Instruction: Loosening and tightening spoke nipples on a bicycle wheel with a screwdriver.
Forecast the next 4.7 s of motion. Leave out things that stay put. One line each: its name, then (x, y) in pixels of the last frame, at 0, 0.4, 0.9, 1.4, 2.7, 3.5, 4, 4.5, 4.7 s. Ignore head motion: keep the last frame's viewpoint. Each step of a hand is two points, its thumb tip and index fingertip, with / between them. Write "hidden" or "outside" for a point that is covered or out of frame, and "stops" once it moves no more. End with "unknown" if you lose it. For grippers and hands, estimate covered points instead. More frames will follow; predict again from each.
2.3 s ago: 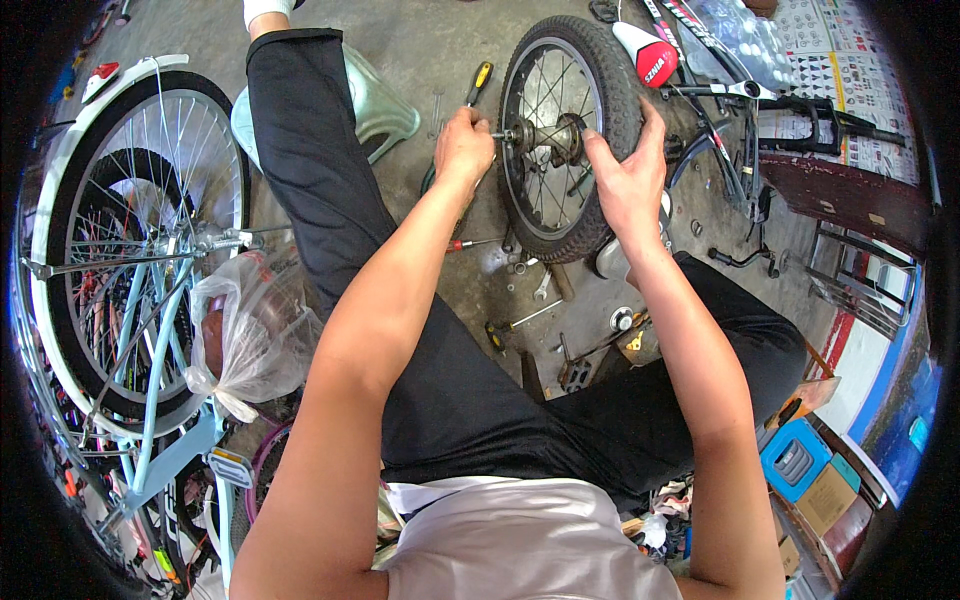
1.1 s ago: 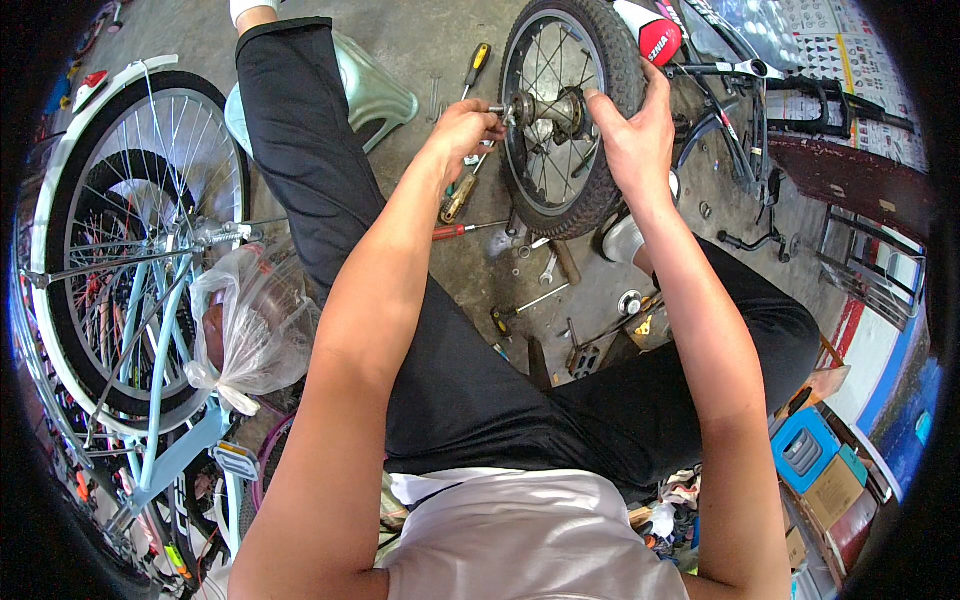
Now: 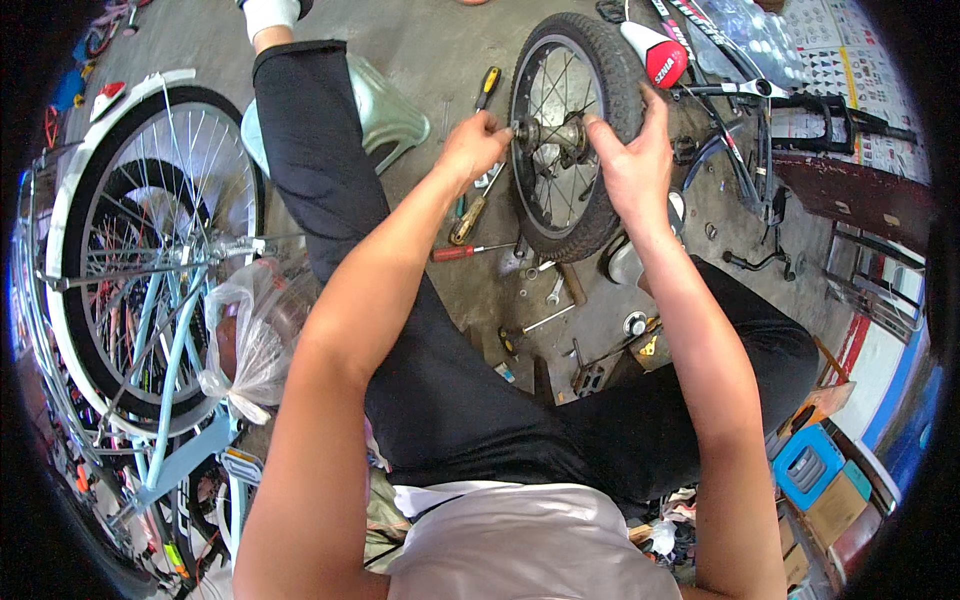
small bicycle wheel with black knobby tire: (576, 138) (573, 141) (532, 127) (494, 118) (583, 144) (553, 140) (548, 133) (536, 132) (518, 130)
left hand: (506, 132)/(497, 134) (503, 133)/(495, 132) (477, 121)/(476, 125) (453, 124)/(461, 110) (523, 138)/(504, 137) (488, 122)/(483, 147) (486, 120)/(480, 143) (480, 111)/(471, 137) (466, 110)/(463, 134)
right hand: (592, 118)/(638, 87) (598, 116)/(639, 93) (594, 138)/(592, 116) (558, 134)/(563, 128) (605, 148)/(599, 139) (594, 151)/(592, 149) (591, 144)/(589, 143) (583, 142)/(579, 140) (578, 140)/(573, 137)

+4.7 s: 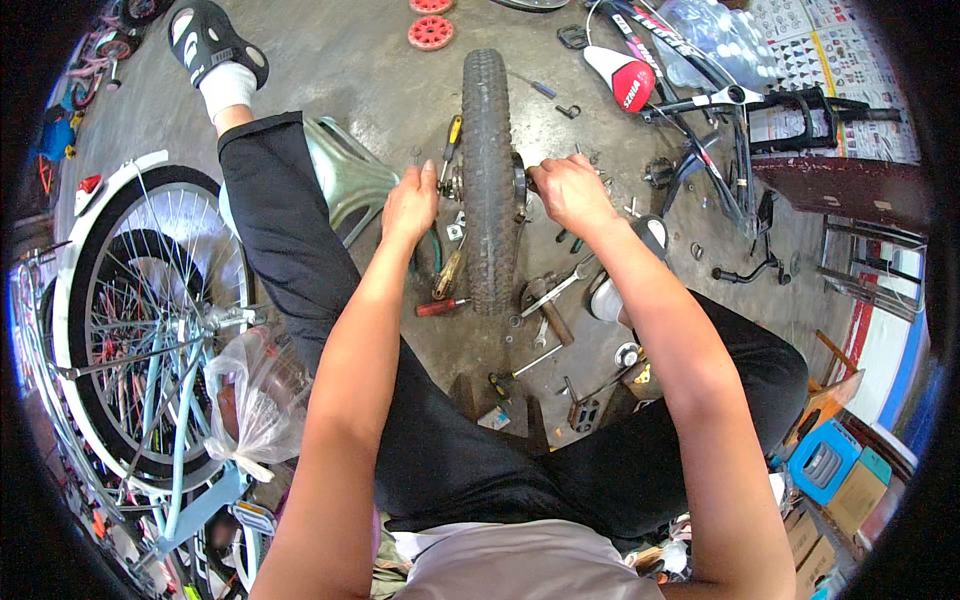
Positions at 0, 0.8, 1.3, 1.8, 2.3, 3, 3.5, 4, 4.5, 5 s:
small bicycle wheel with black knobby tire: (487, 180) (503, 180) (528, 180) (573, 174) (584, 151) (585, 149) (603, 156) (613, 170) (579, 138) (589, 136)
red-handled screwdriver: (442, 306) (442, 306) (442, 306) (442, 306) (442, 306) (455, 306) (495, 216) (497, 159) (448, 128) (508, 137)
left hand: (434, 165)/(436, 188) (444, 167)/(444, 165) (408, 152)/(422, 152) (445, 171)/(439, 136) (484, 230)/(484, 220) (473, 307)/(470, 306) (502, 225)/(493, 205) (500, 185)/(494, 158) (469, 150)/(455, 131) (509, 170)/(511, 132)
right hand: (548, 186)/(544, 182) (549, 187)/(549, 182) (594, 109)/(595, 104) (610, 131)/(642, 59) (608, 110)/(637, 51) (604, 104)/(638, 55) (637, 135)/(675, 97) (653, 125)/(682, 112) (623, 110)/(648, 84) (644, 99)/(666, 105)

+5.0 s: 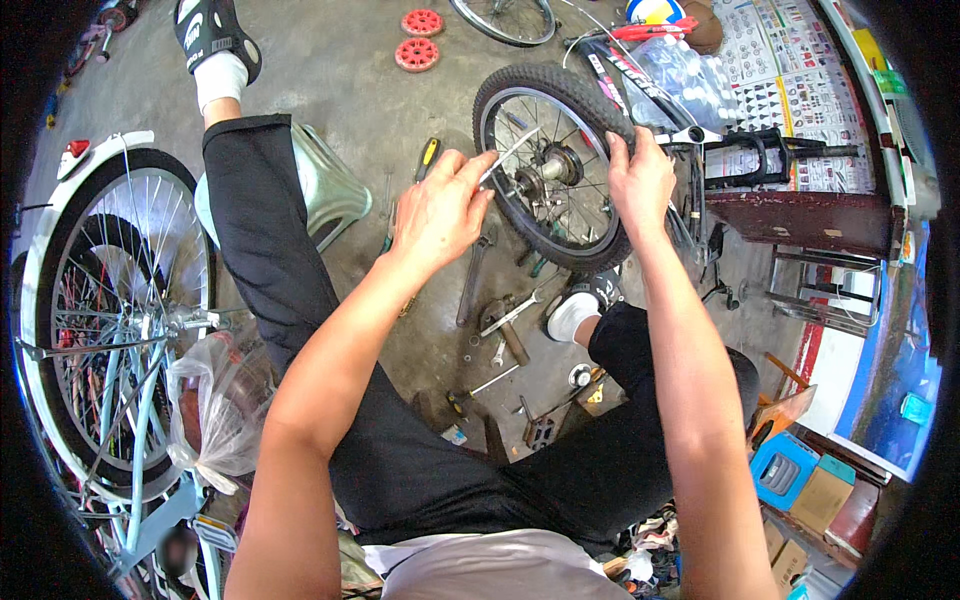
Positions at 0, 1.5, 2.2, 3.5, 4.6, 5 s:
small bicycle wheel with black knobby tire: (557, 167) (543, 162) (542, 166) (544, 163) (542, 154) (537, 157)
red-handled screwdriver: (497, 162) (563, 126) hidden hidden (529, 145) (544, 125)
left hand: (484, 194)/(489, 158) (532, 144)/(531, 125) (556, 89)/(540, 92) (553, 95)/(539, 95) (506, 164)/(508, 138) (521, 87)/(507, 98)
right hand: (611, 135)/(629, 142) (599, 123)/(615, 132) (595, 121)/(611, 130) (598, 119)/(612, 127) (588, 111)/(605, 116) (583, 119)/(602, 125)

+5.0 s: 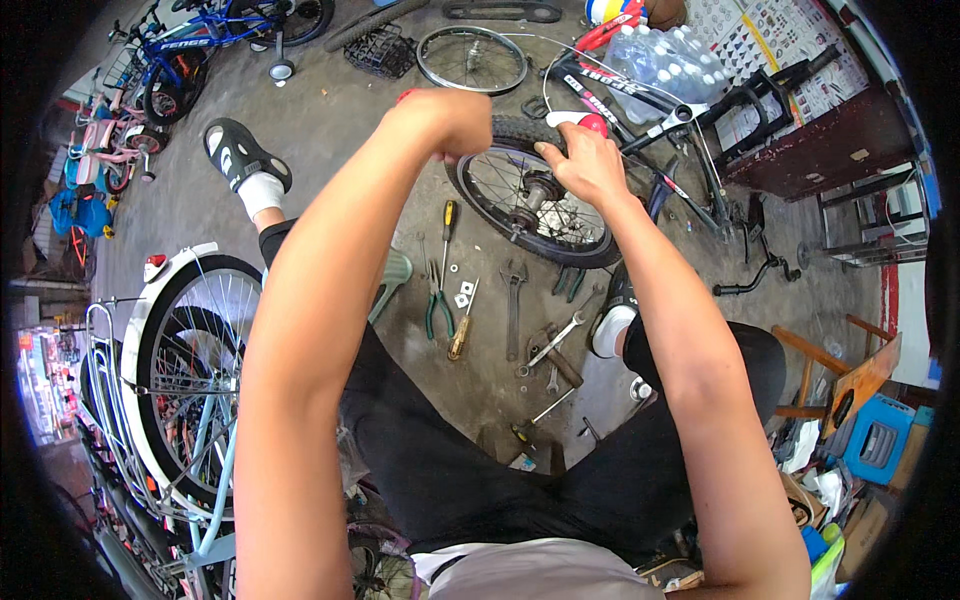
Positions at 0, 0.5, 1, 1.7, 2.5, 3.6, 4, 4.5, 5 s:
small bicycle wheel with black knobby tire: (537, 192) (548, 186) (538, 186) (542, 184) (522, 206) (556, 228) stops
red-handled screwdriver: (493, 172) (499, 145) (489, 163) (533, 176) (524, 195) (439, 228) (452, 226) (447, 232) (471, 210)
black-handled screwdriver: hidden hidden hidden hidden hidden (665, 371) (665, 371) (654, 365) (625, 322)
flat metal file with brown handle: hidden hidden hidden hidden hidden (665, 404) (665, 404) (658, 393) (642, 357)
left hand: (464, 148)/(462, 159) (483, 150)/(491, 147) (484, 176)/(486, 159) (530, 195)/(523, 176) (524, 217)/(516, 202) (459, 226)/(463, 231) (471, 217)/(474, 225) (466, 222)/(468, 225) (491, 223)/(488, 239)
right hand: (541, 148)/(566, 146) (552, 138)/(574, 137) (544, 132)/(565, 119) (559, 132)/(586, 120) (579, 218)/(605, 166) (707, 453)/(717, 449) (683, 471)/(690, 466) (634, 393)/(644, 379) (727, 374)/(735, 364)

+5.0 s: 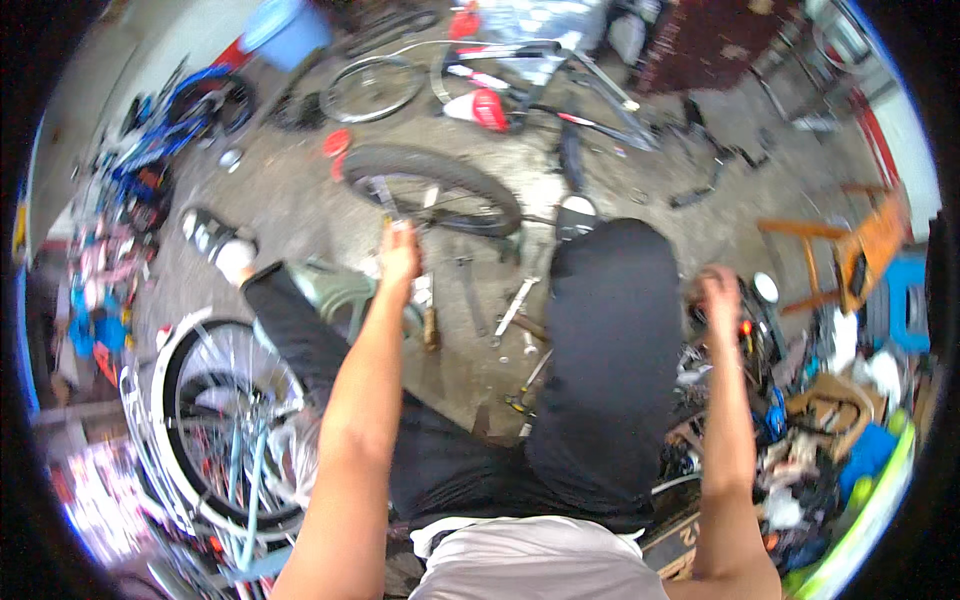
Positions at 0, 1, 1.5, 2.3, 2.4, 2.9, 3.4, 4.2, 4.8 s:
small bicycle wheel with black knobby tire: (432, 192) (432, 192) (422, 170) (424, 170) (427, 169) (410, 170) (418, 179) (424, 178) (417, 181)
red-handled screwdriver: (393, 214) (450, 159) (447, 192) (443, 241) stops
black-handled screwdriver: (584, 266) (420, 181) (420, 198) (406, 273) (403, 262) (378, 149) (361, 208) (387, 168) (400, 183)
flat metal file with brown handle: (601, 291) (434, 184) (426, 161) (429, 160) (432, 158) hidden hidden hidden hidden
left hand: (409, 219)/(413, 232) (436, 170)/(448, 178) (439, 199)/(449, 201) (416, 279)/(412, 282) (413, 269)/(404, 267) (385, 170)/(369, 150) (356, 233)/(349, 220) (381, 183)/(373, 190) (406, 210)/(392, 196)
right hand: (704, 279)/(711, 266) (448, 194)/(447, 179) (418, 158)/(428, 152) (420, 157)/(427, 152) (424, 158)/(431, 151) (419, 143)/(436, 105) (417, 142)/(446, 115) stops

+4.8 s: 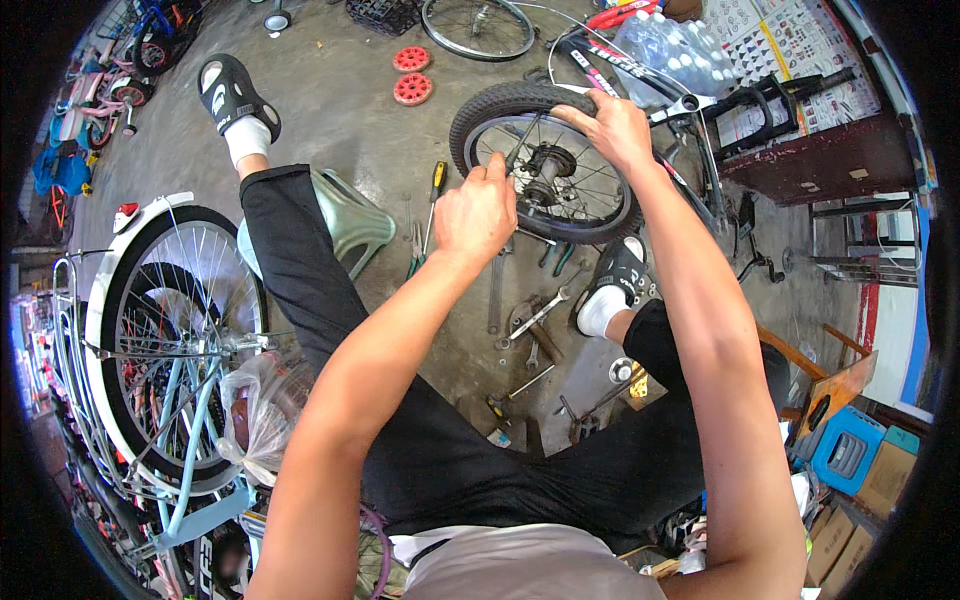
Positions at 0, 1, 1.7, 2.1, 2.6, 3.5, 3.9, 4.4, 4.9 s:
small bicycle wheel with black knobby tire: (546, 162) (549, 154) (552, 154) (559, 151) (557, 156) (558, 161) (562, 152) (555, 151) (554, 142)
red-handled screwdriver: (505, 223) (505, 223) (505, 223) (505, 223) (508, 226) (409, 199) (395, 194) (419, 159) (458, 52)
black-handled screwdriver: (516, 150) (532, 146) (537, 156) (464, 244) (499, 254) hidden hidden hidden hidden
flat metal file with brown handle: hidden hidden (559, 182) (542, 172) (540, 182) (547, 181) (554, 169) (544, 171) (540, 161)
left hand: (509, 182)/(494, 157) (530, 173)/(520, 151) (537, 181)/(524, 160) (467, 247)/(465, 237) (487, 232)/(491, 221) (427, 205)/(419, 212) (411, 199)/(404, 204) (413, 204)/(412, 187) (422, 50)/(431, 71)
right hand: (551, 112)/(588, 110) (569, 104)/(602, 93) (532, 156)/(548, 154) (545, 145)/(555, 145) (543, 156)/(556, 157) (545, 159)/(565, 155) (553, 145)/(567, 149) (544, 147)/(557, 149) (544, 134)/(557, 137)

